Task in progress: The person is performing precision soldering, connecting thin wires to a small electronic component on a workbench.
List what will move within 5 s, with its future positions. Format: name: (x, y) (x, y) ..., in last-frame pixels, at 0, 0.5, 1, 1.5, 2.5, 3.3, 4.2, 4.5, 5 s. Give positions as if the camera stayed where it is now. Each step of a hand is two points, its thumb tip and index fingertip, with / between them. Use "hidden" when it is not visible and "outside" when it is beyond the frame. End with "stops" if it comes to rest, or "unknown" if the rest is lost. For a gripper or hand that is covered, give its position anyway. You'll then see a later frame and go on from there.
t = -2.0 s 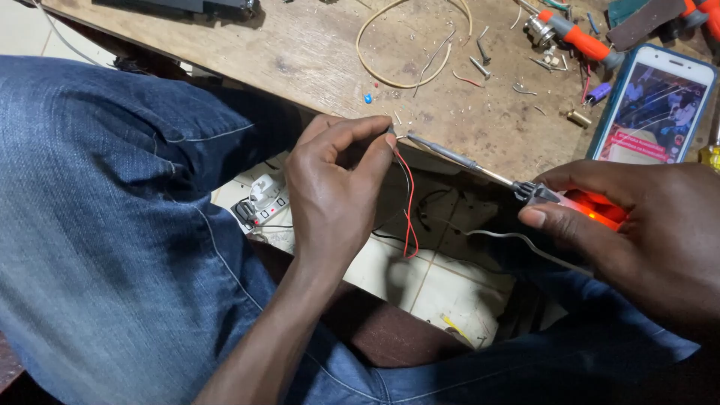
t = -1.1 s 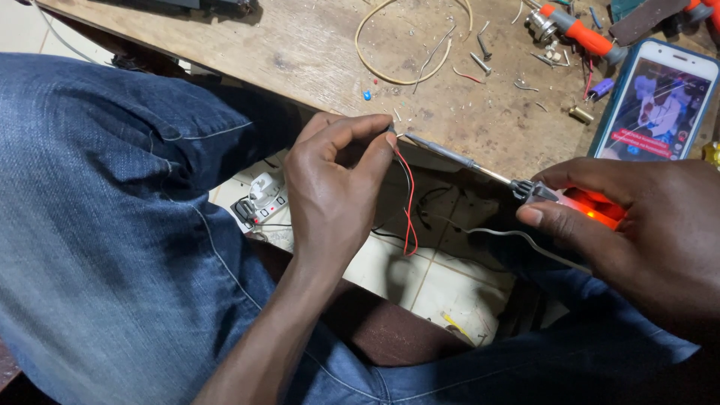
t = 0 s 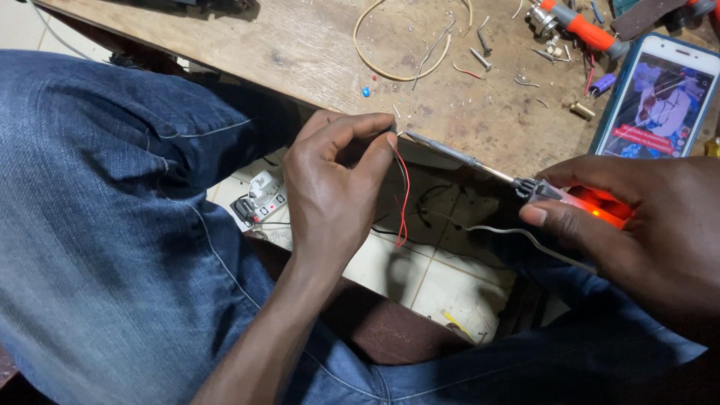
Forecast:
soldering iron with glowing red handle: (542, 191) (544, 190) (543, 189) (546, 188) (522, 111) (482, 68) (507, 67) (497, 75) (493, 82)
small black component with red and black wires: (395, 130) (396, 131) (396, 131) (396, 131) (395, 126) (413, 139) (428, 126) stops
left hand: (388, 137)/(392, 118) (389, 139)/(393, 120) (391, 139)/(394, 120) (391, 139)/(396, 122) (386, 128)/(391, 118) (397, 140)/(408, 132) (422, 135)/(416, 117) (423, 138)/(421, 108) (419, 136)/(428, 110)
right hand: (531, 208)/(550, 182) (532, 205)/(551, 180) (532, 207)/(551, 178) (535, 205)/(552, 179) (501, 136)/(499, 145) (424, 122)/(455, 84) (453, 115)/(478, 82) (443, 124)/(469, 87) (443, 134)/(474, 76)

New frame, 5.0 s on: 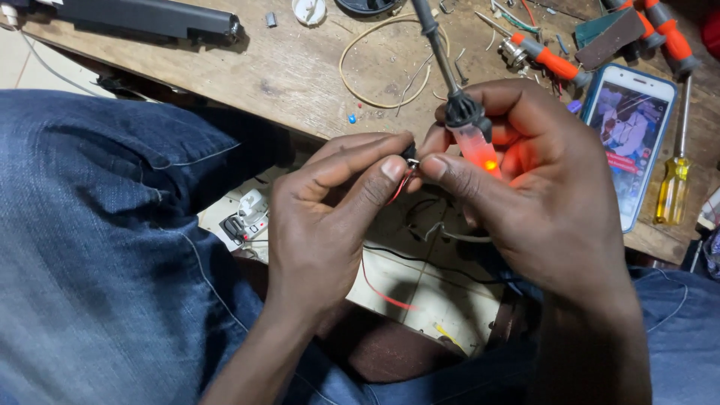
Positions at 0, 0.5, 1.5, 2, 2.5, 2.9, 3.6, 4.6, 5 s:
soldering iron with glowing red handle: (466, 119) (466, 125) (468, 119) (475, 117) (484, 111) (481, 112) (476, 106) (532, 179) (542, 207)
small black component with red and black wires: (409, 156) (409, 163) (413, 166) (418, 166) (423, 169) (422, 167) (410, 158) (380, 127) (375, 123)
left hand: (400, 168)/(408, 143) (405, 173)/(407, 149) (409, 180)/(407, 150) (414, 183)/(407, 154) (419, 185)/(418, 152) (417, 184)/(415, 152) (406, 175)/(404, 140) (376, 139)/(373, 112) (370, 136)/(365, 106)
right hand: (422, 166)/(449, 113) (418, 173)/(459, 106) (418, 173)/(451, 115) (421, 174)/(449, 118) (433, 174)/(457, 118) (428, 172)/(454, 118) (429, 164)/(453, 118) (521, 202)/(515, 168) (535, 224)/(526, 202)

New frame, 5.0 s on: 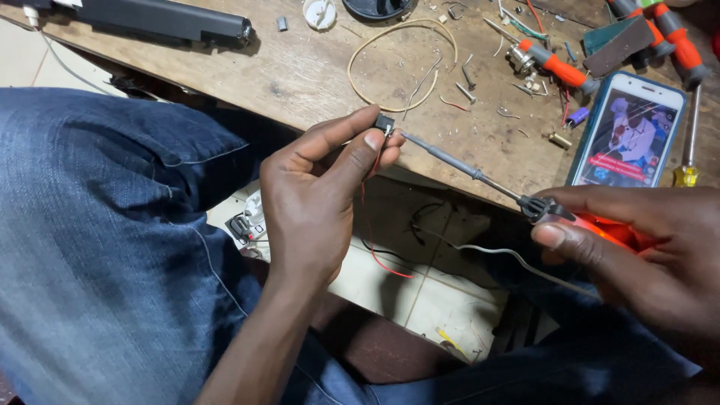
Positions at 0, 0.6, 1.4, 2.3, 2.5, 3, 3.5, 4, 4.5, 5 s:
soldering iron with glowing red handle: (549, 211) (550, 208) (458, 137) (643, 94) (671, 88) (609, 91) (542, 91) (526, 97) (522, 100) (608, 177)
small black component with red and black wires: (385, 125) (384, 125) (413, 152) (405, 150) (447, 117) (502, 82) (424, 147) (428, 123) (430, 134) (435, 128)
left hand: (379, 137)/(375, 108) (378, 138)/(376, 108) (412, 164)/(406, 136) (406, 158)/(401, 136) (445, 124)/(442, 98) (503, 89)/(520, 58) (428, 158)/(430, 137) (434, 135)/(437, 114) (433, 145)/(435, 131) (432, 133)/(435, 118)
right hand: (542, 228)/(533, 206) (545, 223)/(534, 204) (427, 168)/(419, 148) (586, 108)/(585, 117) (612, 105)/(613, 113) (564, 125)/(574, 120) (532, 122)/(553, 106) (520, 126)/(537, 111) (500, 132)/(527, 115) (591, 192)/(604, 189)

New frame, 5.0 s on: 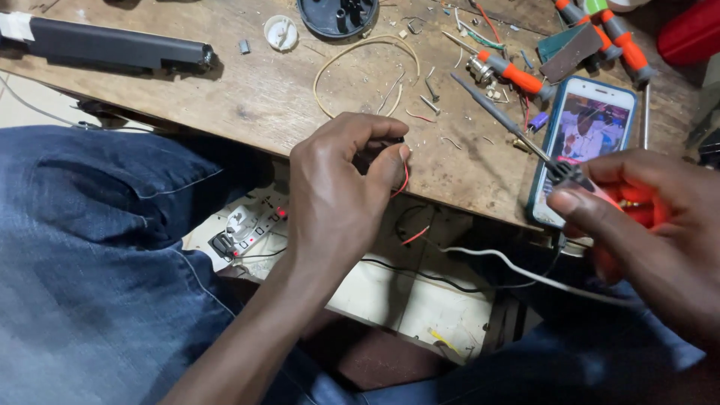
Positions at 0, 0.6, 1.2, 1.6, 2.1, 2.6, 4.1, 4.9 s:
soldering iron with glowing red handle: (571, 180) (552, 213) (548, 220) (535, 222) (530, 220) (529, 218) (518, 226) (521, 228)
small black component with red and black wires: (402, 144) (407, 148) (409, 149) (412, 152) (412, 155) (412, 156) (392, 165) (395, 166)
left hand: (400, 149)/(401, 134) (408, 156)/(411, 140) (411, 159)/(418, 145) (410, 164)/(417, 144) (409, 168)/(420, 146) (412, 165)/(418, 147) (394, 175)/(396, 157) (395, 173)/(397, 156)
right hand: (557, 196)/(569, 192) (539, 226)/(552, 218) (543, 233)/(558, 224) (527, 230)/(536, 250) (526, 230)/(531, 247) (524, 227)/(530, 250) (512, 237)/(520, 251) (514, 239)/(522, 261)

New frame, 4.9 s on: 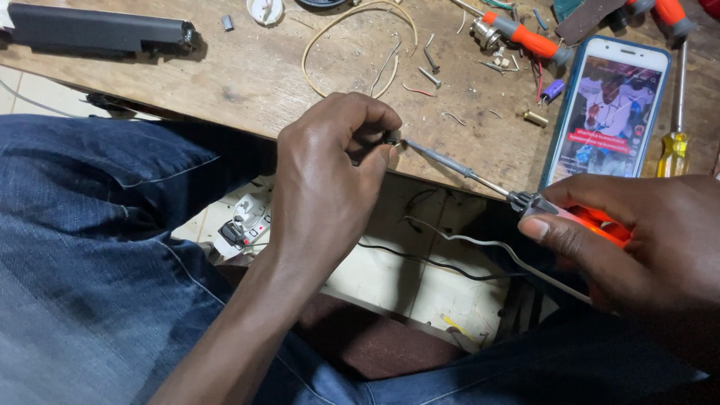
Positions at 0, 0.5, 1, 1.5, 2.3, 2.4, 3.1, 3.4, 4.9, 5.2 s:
left hand: (393, 148)/(394, 128) (393, 147)/(397, 132) (396, 148)/(403, 134) (390, 150)/(402, 138) (385, 153)/(400, 141) (387, 154)/(399, 141) (390, 152)/(400, 139) (388, 155)/(400, 139) (379, 152)/(399, 139) (378, 153)/(398, 140)
right hand: (526, 217)/(536, 241) (527, 215)/(537, 246) (526, 214)/(537, 235) (530, 215)/(537, 241) (531, 218)/(534, 229) (532, 216)/(538, 231) (531, 216)/(540, 231) (528, 216)/(536, 231) (526, 224)/(518, 211) (530, 225)/(528, 201)

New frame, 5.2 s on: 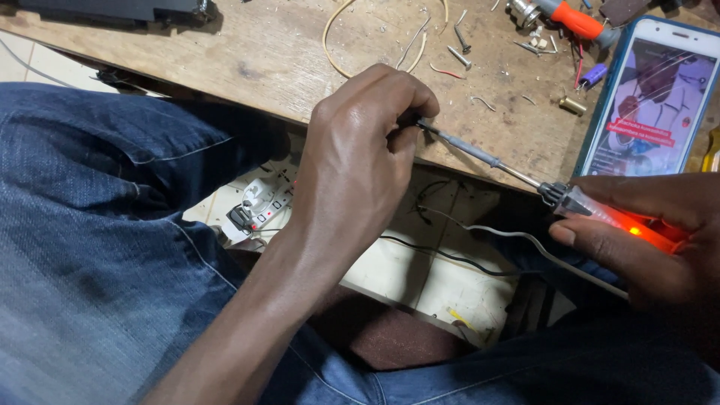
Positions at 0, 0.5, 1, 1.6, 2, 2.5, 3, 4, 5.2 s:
soldering iron with glowing red handle: (565, 199) (566, 198) (569, 198) (564, 200) (589, 192) (623, 183) (622, 183) (593, 194) (599, 204)
small black component with red and black wires: (422, 123) (422, 122) (423, 121) (422, 123) (420, 121) (391, 103) (348, 101) (387, 134) (439, 139)
left hand: (402, 140)/(426, 125) (409, 137)/(428, 122) (407, 136)/(429, 121) (406, 136)/(428, 123) (410, 133)/(429, 121) (394, 109)/(401, 85) (366, 121)/(354, 95) (387, 147)/(401, 128) (434, 149)/(440, 132)
right hand: (560, 222)/(557, 196) (568, 223)/(583, 188) (567, 222)/(566, 196) (563, 224)/(569, 195) (577, 211)/(577, 197) (602, 200)/(603, 201) (606, 199)/(608, 207) (588, 212)/(582, 223) (596, 226)/(594, 212)

